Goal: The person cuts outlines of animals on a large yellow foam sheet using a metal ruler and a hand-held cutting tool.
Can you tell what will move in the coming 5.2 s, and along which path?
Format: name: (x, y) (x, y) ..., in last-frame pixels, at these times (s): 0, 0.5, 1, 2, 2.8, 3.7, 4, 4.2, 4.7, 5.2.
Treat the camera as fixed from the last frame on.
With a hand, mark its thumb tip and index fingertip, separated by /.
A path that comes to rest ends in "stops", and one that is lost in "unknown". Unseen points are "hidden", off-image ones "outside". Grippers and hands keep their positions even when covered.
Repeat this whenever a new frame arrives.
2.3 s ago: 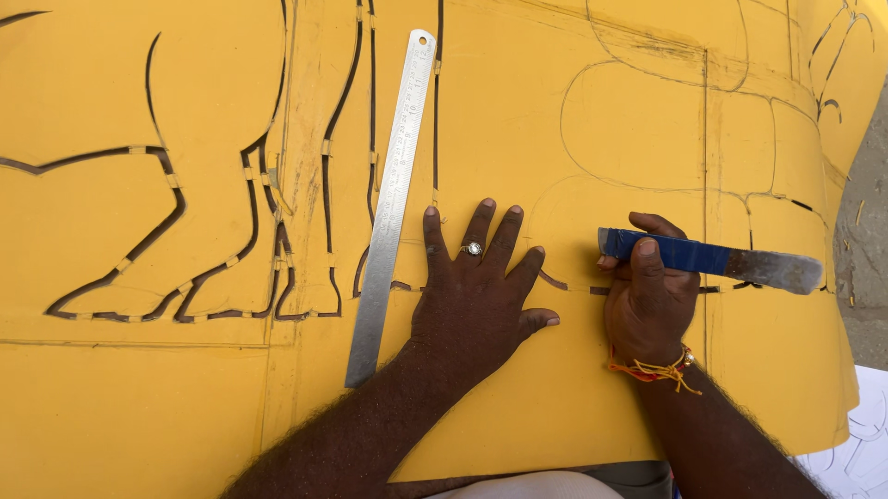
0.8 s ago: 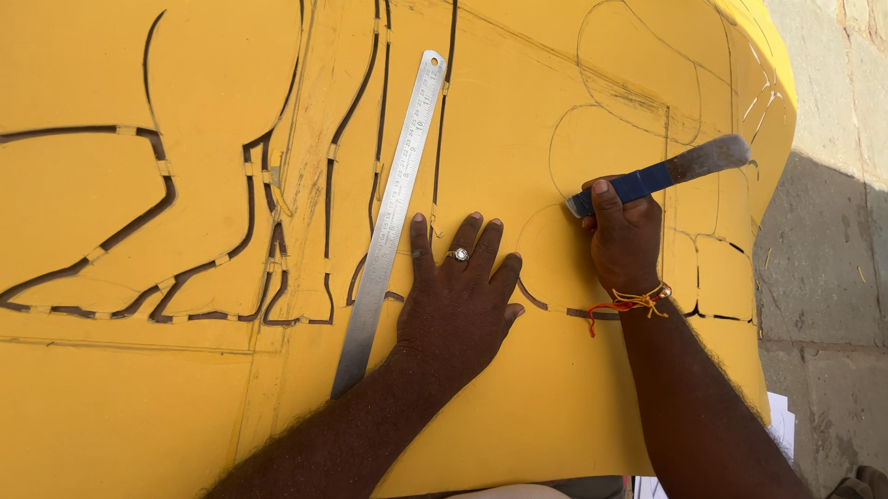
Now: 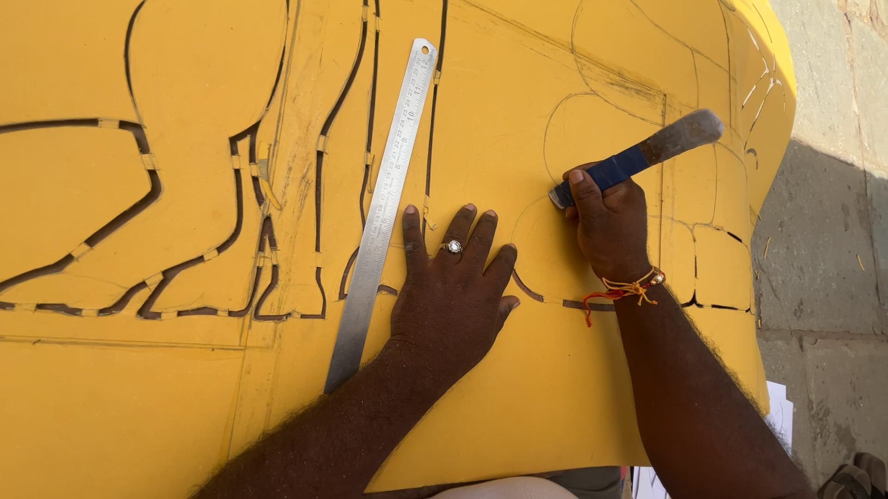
metal cutting blade with blue taped grip: (635, 159) (617, 126) (656, 166) (604, 129) (640, 217) (639, 213) (635, 211) (633, 211) (629, 211) (622, 209)
left hand: (512, 305)/(503, 247) (510, 304)/(500, 246) (511, 303)/(499, 247) (513, 304)/(506, 250) (517, 309)/(496, 244) (500, 300)/(495, 241) (499, 299)/(494, 240) (497, 297)/(493, 238) (495, 299)/(495, 240) (511, 305)/(494, 239)
right hand: (576, 171)/(568, 185) (562, 162)/(562, 183) (584, 170)/(574, 178) (550, 173)/(552, 193) (582, 204)/(571, 211) (577, 206)/(566, 219) (572, 206)/(561, 217) (570, 208)/(558, 219) (564, 210)/(549, 220) (556, 213)/(544, 223)

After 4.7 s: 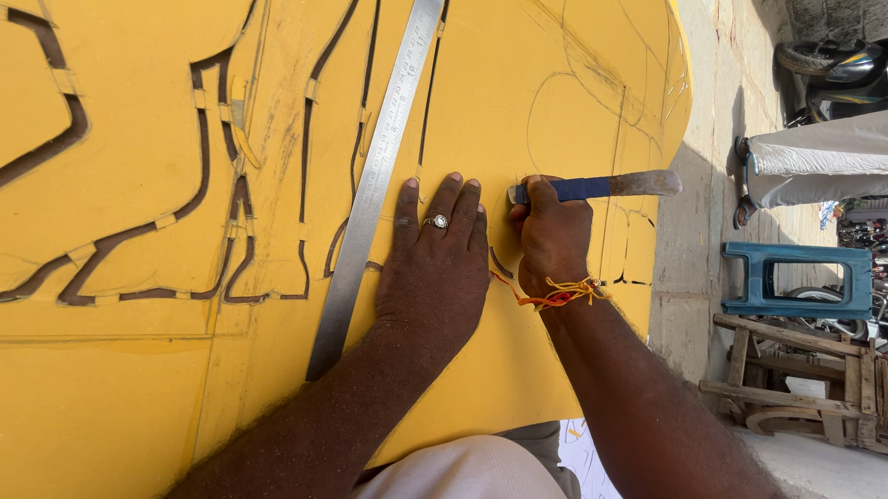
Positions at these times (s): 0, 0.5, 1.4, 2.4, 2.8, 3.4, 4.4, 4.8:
metal cutting blade with blue taped grip: (597, 187) (592, 184) (583, 186) (577, 195) (601, 193) (601, 184) (590, 175) (584, 176)
right hand: (535, 180)/(519, 188) (529, 182)/(514, 192) (522, 190)/(507, 204) (513, 205)/(505, 214) (540, 187)/(524, 195) (548, 170)/(534, 178) (528, 174)/(512, 184) (522, 178)/(508, 192)

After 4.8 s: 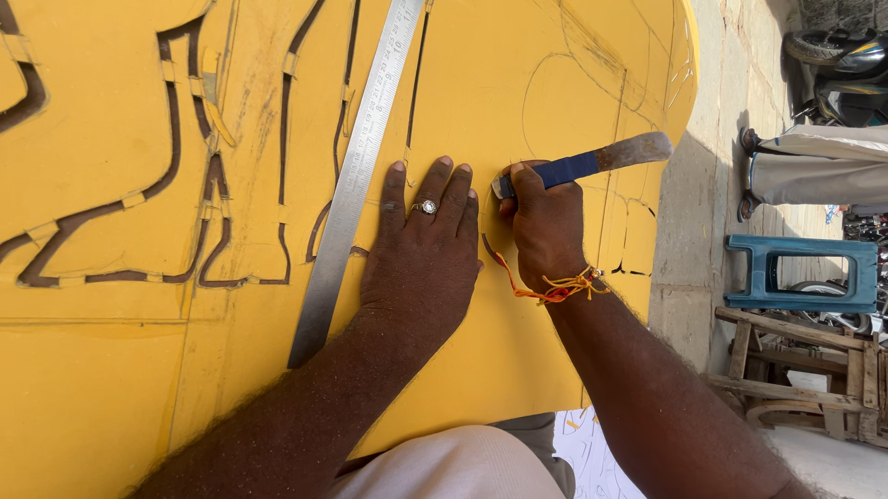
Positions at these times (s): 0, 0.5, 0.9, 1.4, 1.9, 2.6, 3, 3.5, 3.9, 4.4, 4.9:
metal cutting blade with blue taped grip: (583, 165) (577, 168) (570, 170) (568, 171) (565, 174) (598, 170) (595, 166) (582, 160) (566, 166) (600, 169) (593, 161)
right hand: (520, 167)/(505, 182) (512, 176)/(502, 196) (505, 184)/(497, 198) (503, 186)/(495, 198) (500, 193)/(495, 207) (542, 159)/(524, 170) (540, 157)/(522, 171) (523, 165)/(508, 182) (501, 189)/(496, 215) (543, 159)/(525, 171) (536, 159)/(518, 172)

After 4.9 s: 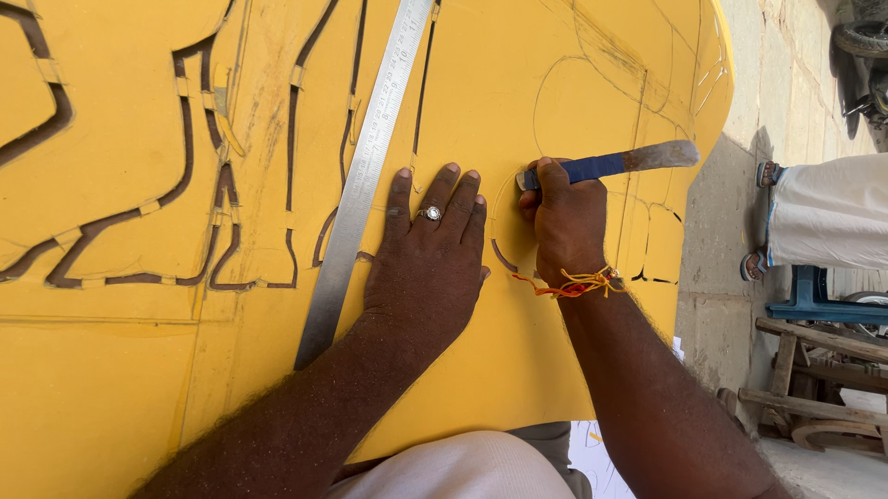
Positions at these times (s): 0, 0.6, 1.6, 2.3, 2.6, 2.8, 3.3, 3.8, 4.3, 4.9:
metal cutting blade with blue taped grip: (608, 165) (580, 169) (613, 219) (616, 229) (620, 226) (625, 226) (606, 176) (603, 163) (598, 152) (607, 165)
thin curved yellow foam strip: hidden hidden (489, 179) (510, 88) (376, 33) outside stops
left hand: (483, 270)/(474, 197) (482, 267)/(471, 194) (479, 226)/(476, 170) (516, 80)/(499, 102) outside (479, 107)/(459, 23) (483, 222)/(482, 166) stops
right hand: (550, 163)/(531, 176) (513, 193)/(507, 212) (566, 191)/(548, 176) (584, 202)/(561, 179) (585, 200)/(564, 176) (586, 199)/(566, 176) (540, 158)/(526, 168) (534, 150)/(517, 162) (528, 155)/(516, 165) (542, 152)/(526, 165)

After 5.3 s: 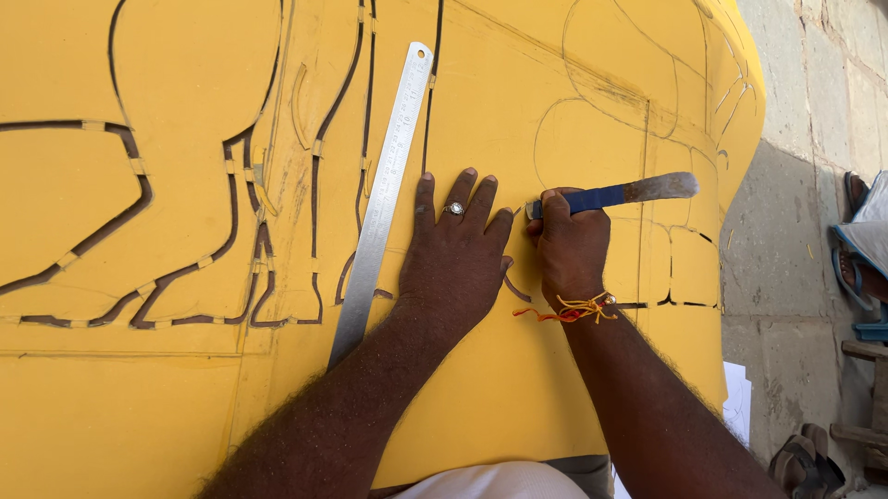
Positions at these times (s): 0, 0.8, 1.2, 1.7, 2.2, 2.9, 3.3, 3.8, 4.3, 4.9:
metal cutting blade with blue taped grip: (613, 195) (606, 188) (615, 195) (611, 185) (603, 191) (642, 213) (664, 213) (665, 216) (637, 190) (619, 165)
left hand: (506, 261)/(500, 207) (504, 260)/(496, 206) (507, 260)/(499, 206) (507, 259)/(499, 205) (503, 261)/(495, 206) (517, 262)/(494, 195) (512, 267)/(486, 192) (473, 226)/(411, 156) (511, 263)/(491, 196) (501, 263)/(483, 195)
right hand: (549, 193)/(540, 203) (539, 196)/(530, 209) (551, 187)/(541, 196) (550, 185)/(537, 196) (542, 195)/(531, 205) (591, 190)/(579, 185) (623, 191)/(610, 180) (610, 195)/(600, 183) (573, 180)/(561, 184) (555, 162)/(547, 172)

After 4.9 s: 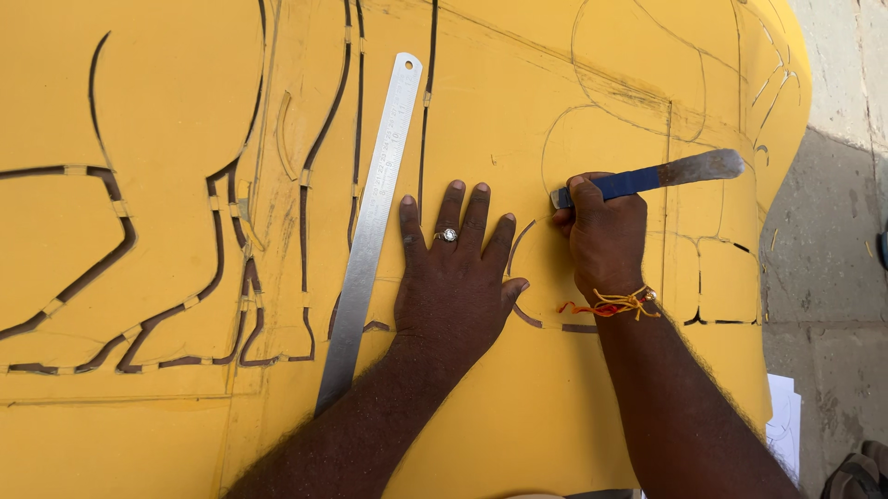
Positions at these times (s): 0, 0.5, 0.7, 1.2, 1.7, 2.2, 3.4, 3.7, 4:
metal cutting blade with blue taped grip: (647, 179) (638, 161) (637, 161) (646, 166) (640, 163) (631, 152) (646, 272) (655, 310) (665, 321)
left hand: (522, 283)/(502, 214) (517, 281)/(499, 214) (517, 283)/(498, 216) (517, 283)/(499, 215) (518, 281)/(500, 213) (518, 281)/(501, 211) (506, 241)/(475, 167) (463, 280)/(422, 202) outside
right hand: (577, 177)/(570, 187) (568, 179)/(560, 192) (566, 181)/(560, 194) (578, 165)/(564, 177) (574, 162)/(557, 177) (561, 167)/(551, 182) (625, 248)/(620, 224) (636, 276)/(635, 247) (639, 288)/(638, 259)

